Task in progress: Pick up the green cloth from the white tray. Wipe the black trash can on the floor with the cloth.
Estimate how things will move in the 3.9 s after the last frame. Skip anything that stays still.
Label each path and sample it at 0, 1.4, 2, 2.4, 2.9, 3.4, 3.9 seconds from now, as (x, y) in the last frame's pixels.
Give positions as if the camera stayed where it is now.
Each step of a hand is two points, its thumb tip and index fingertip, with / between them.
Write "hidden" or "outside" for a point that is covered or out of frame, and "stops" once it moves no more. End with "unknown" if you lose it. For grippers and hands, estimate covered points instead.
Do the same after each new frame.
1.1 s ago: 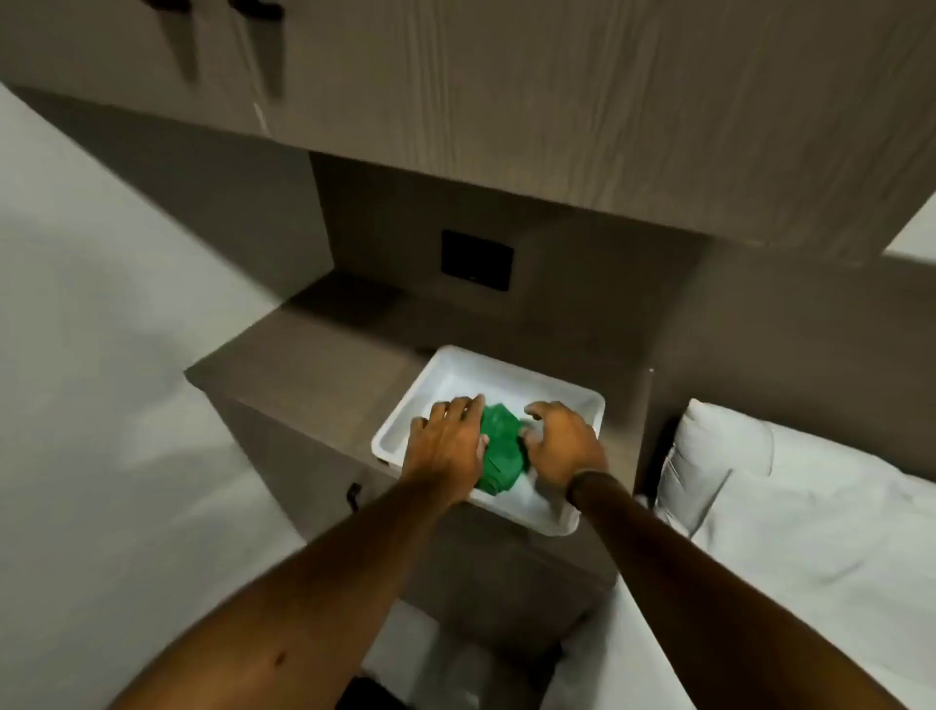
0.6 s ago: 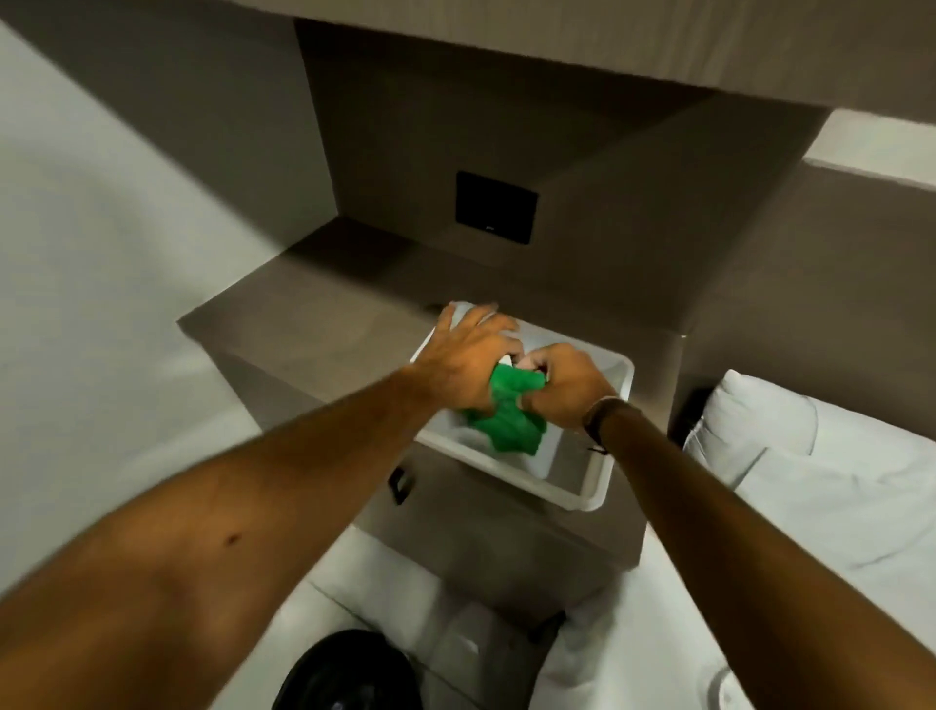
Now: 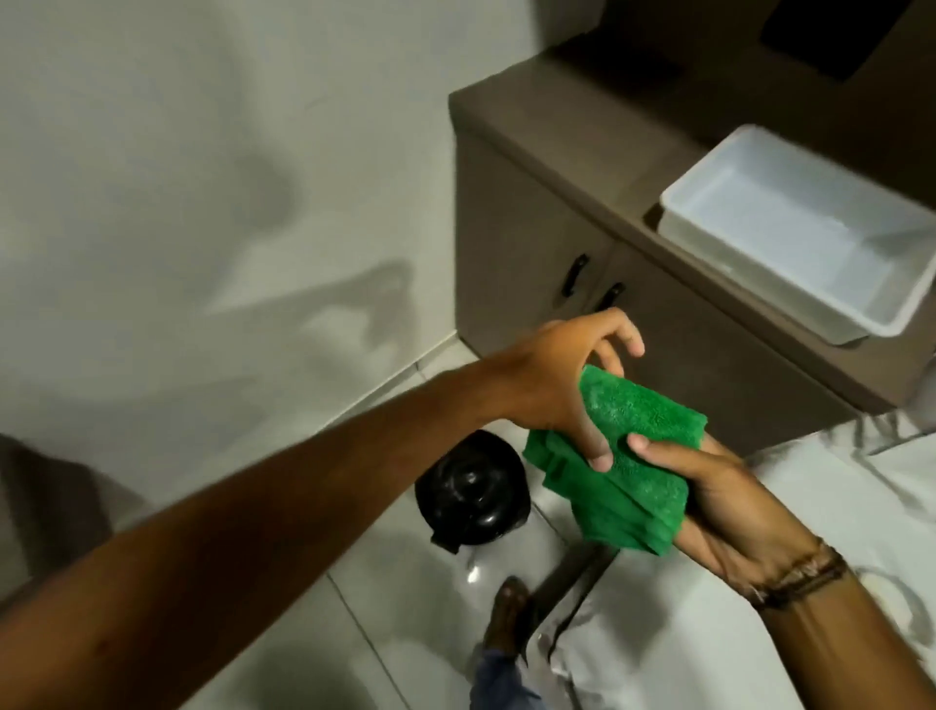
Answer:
green cloth: (622, 460) (459, 509) (454, 513) (457, 515) (485, 505) (428, 469) (431, 471)
left hand: (610, 471)/(631, 363) (466, 526)/(419, 476) (464, 524)/(422, 475) (462, 527)/(422, 478) (474, 538)/(423, 480) stops
right hand: (623, 447)/(591, 409) (454, 529)/(452, 499) (452, 536)/(447, 507) (454, 534)/(451, 508) (484, 522)/(478, 495) (419, 482)/(417, 474) (418, 486)/(419, 478)

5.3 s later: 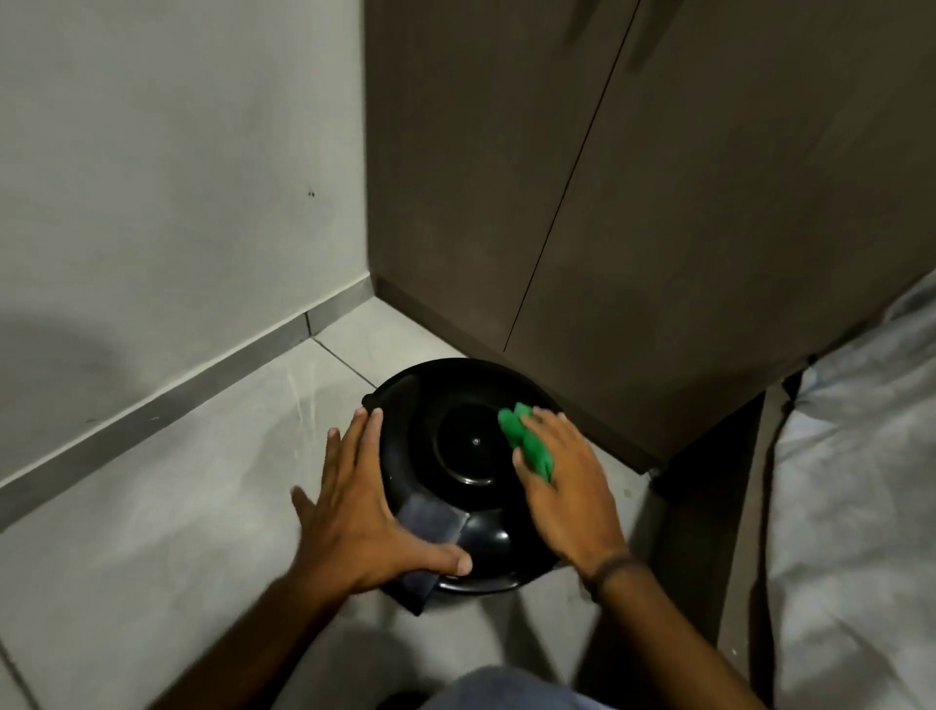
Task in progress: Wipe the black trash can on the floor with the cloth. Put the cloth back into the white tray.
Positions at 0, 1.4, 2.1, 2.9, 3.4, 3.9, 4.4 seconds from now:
green cloth: (528, 441) (353, 443) (369, 391) (373, 506) (394, 352) hidden outside
black round trash can: (468, 471) (399, 492) (402, 497) (409, 486) (406, 472) hidden hidden
left hand: (473, 570)/(376, 405) (466, 546)/(289, 497) (498, 596)/(307, 507) (408, 556)/(296, 498) unknown
right hand: (520, 457)/(522, 413) (320, 490)/(313, 437) (363, 404)/(364, 396) (334, 573)/(323, 504) (392, 356)/(388, 340) unknown

